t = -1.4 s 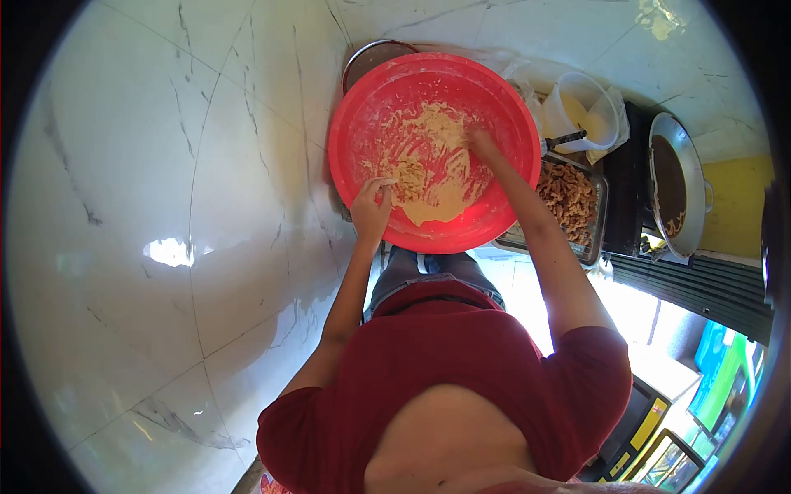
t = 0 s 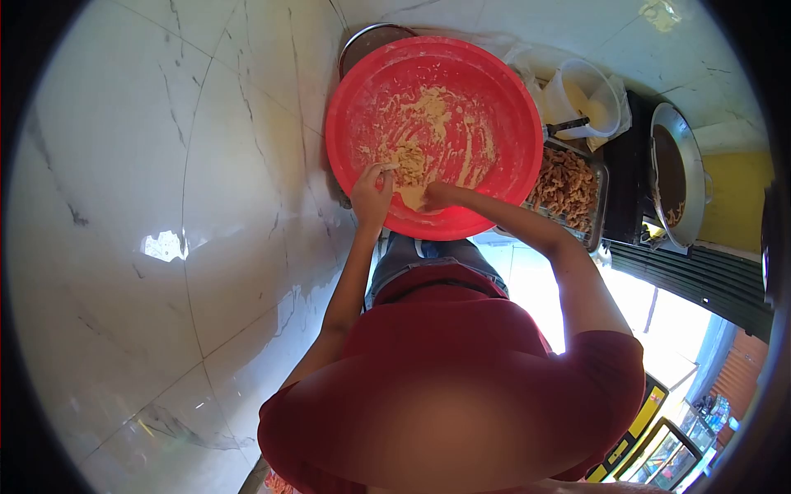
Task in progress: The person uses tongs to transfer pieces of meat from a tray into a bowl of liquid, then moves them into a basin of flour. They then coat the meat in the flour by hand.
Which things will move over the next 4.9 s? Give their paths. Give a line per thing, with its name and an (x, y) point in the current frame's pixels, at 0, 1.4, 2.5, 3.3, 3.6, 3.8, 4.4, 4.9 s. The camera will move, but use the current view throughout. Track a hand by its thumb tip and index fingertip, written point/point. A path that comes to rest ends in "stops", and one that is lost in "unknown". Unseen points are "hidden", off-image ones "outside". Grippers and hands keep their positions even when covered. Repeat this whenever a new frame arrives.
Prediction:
small flour-coated meat piece: hidden hidden (435, 160) (437, 163) (431, 157) (448, 107) hidden hidden
left hand: (389, 171)/(391, 165) (388, 172)/(390, 165) (444, 174)/(446, 170) (436, 173)/(439, 168) (430, 178)/(431, 171) (394, 164)/(389, 148) (374, 164)/(372, 154) (402, 161)/(388, 144)
right hand: (422, 211)/(427, 204) (427, 212)/(425, 207) (448, 157)/(437, 152) (444, 165)/(435, 162) (438, 156)/(430, 153) (451, 110)/(449, 102) (405, 152)/(412, 147) (424, 139)/(420, 142)

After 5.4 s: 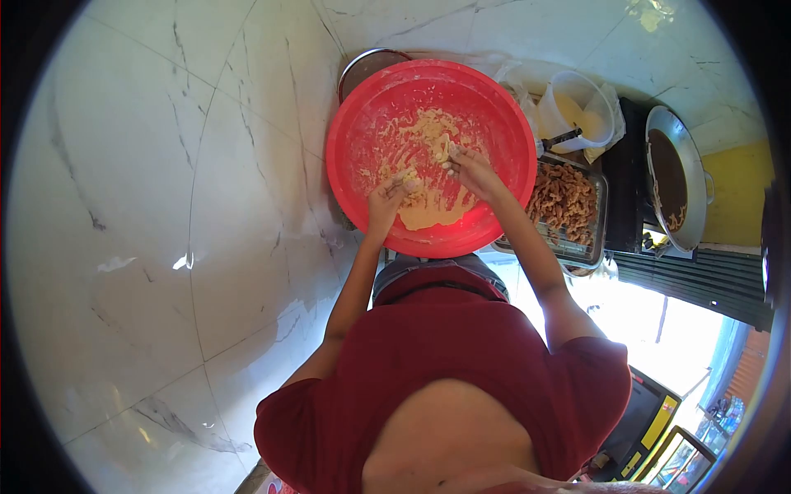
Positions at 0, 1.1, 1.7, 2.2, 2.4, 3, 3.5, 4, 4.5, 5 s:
left hand: (409, 185)/(407, 171) (387, 188)/(386, 179) (389, 189)/(389, 182) (425, 205)/(423, 195) (434, 221)/(433, 208) (449, 223)/(445, 217) (452, 211)/(448, 208) (454, 197)/(457, 188) (460, 232)/(448, 231) (442, 177)/(447, 182)
right hand: (450, 153)/(441, 150) (438, 203)/(438, 202) (430, 207)/(432, 202) (453, 186)/(449, 177) (474, 175)/(470, 164) (490, 184)/(489, 171) (493, 179)/(494, 168) (492, 177)/(496, 168) (491, 177)/(492, 169) (453, 179)/(445, 174)

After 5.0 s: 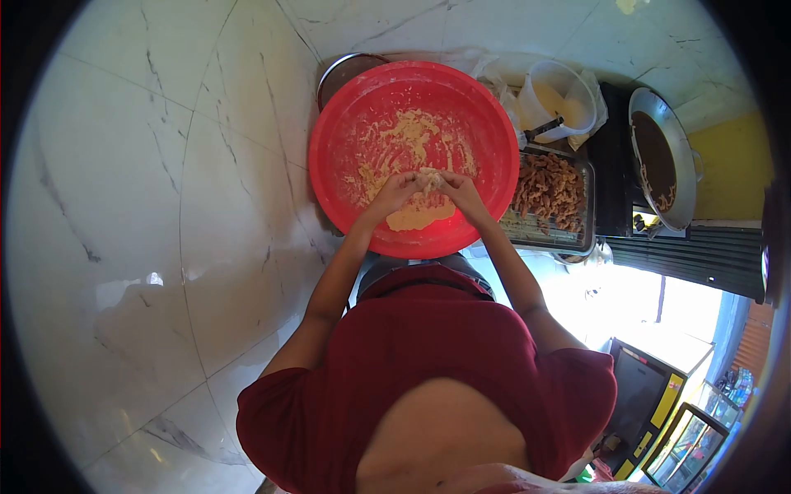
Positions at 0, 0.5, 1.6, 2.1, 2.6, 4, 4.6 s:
small flour-coated meat piece: (428, 178) (421, 168) (413, 172) (412, 152) hidden hidden hidden
left hand: (424, 179)/(430, 182) (419, 178)/(423, 178) (410, 187)/(413, 185) (370, 178)/(370, 168) (336, 187)/(339, 175) (352, 186)/(357, 183) (350, 185)/(357, 187)
right hand: (436, 180)/(427, 174) (428, 166)/(420, 165) (416, 171)/(410, 173) (414, 155)/(411, 155) (378, 173)/(381, 167) (419, 200)/(423, 193) (430, 189)/(430, 188)

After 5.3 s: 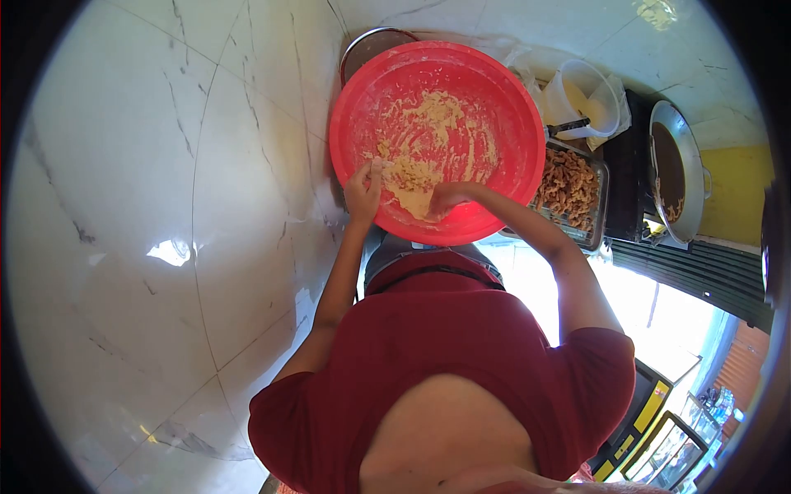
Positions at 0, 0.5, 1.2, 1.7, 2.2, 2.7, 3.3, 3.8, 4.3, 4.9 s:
small flour-coated meat piece: hidden hidden hidden hidden (431, 167) (432, 161) (441, 149) (441, 139) hidden hidden
left hand: (377, 162)/(381, 162) (377, 163)/(380, 163) (377, 163)/(379, 162) (377, 162)/(381, 164) (420, 168)/(426, 162) (426, 157)/(433, 155) (438, 162)/(430, 136) (432, 164)/(407, 129) (370, 156)/(354, 138) (380, 151)/(365, 137)
right hand: (431, 215)/(430, 218) (424, 208)/(428, 201) (430, 215)/(428, 211) (425, 213)/(429, 211) (438, 170)/(430, 172) (444, 171)/(436, 171) (444, 155)/(438, 148) (446, 149)/(437, 138) (404, 150)/(405, 139) (393, 143)/(390, 145)

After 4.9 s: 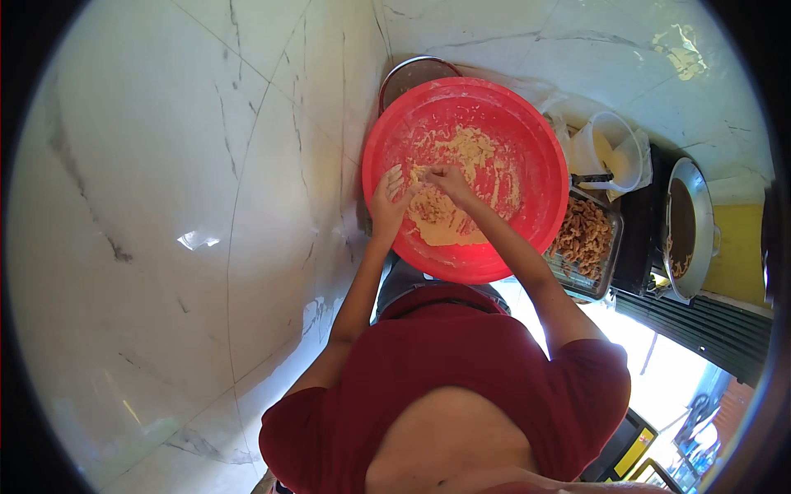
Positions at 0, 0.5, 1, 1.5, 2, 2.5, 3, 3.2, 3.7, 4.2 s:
small flour-coated meat piece: hidden (465, 172) (490, 189) (504, 197) stops
left hand: (411, 184)/(399, 167) (426, 174)/(432, 166) (448, 209)/(449, 204) (449, 223)/(450, 219) (467, 252)/(463, 245) (478, 245)/(478, 239) (456, 235)/(455, 227) (454, 245)/(452, 237) (480, 235)/(478, 223) (482, 240)/(482, 238)
right hand: (424, 176)/(421, 177) (474, 174)/(464, 164) (498, 184)/(486, 180) (511, 196)/(502, 191) stops

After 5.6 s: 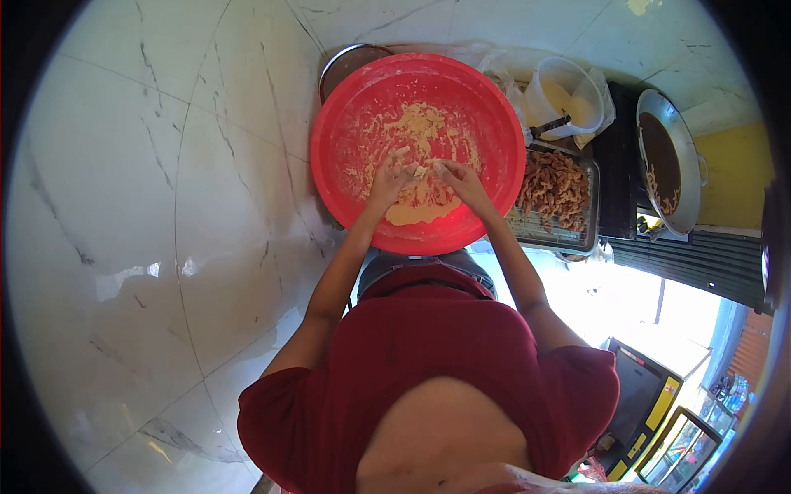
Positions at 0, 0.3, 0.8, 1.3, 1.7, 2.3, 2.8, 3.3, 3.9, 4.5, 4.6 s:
left hand: (413, 164)/(408, 149) (407, 163)/(406, 150) (400, 159)/(399, 149) (383, 174)/(370, 157) (387, 182)/(382, 168) (384, 172)/(388, 161) (391, 181)/(377, 157) (373, 190)/(365, 182) stops
right hand: (438, 169)/(431, 163) (425, 171)/(419, 166) (425, 160)/(413, 165) (429, 163)/(432, 162) (423, 195)/(429, 193) (430, 174)/(421, 172) (410, 182)/(405, 176) (421, 204)/(421, 204) (410, 213)/(409, 214) stops

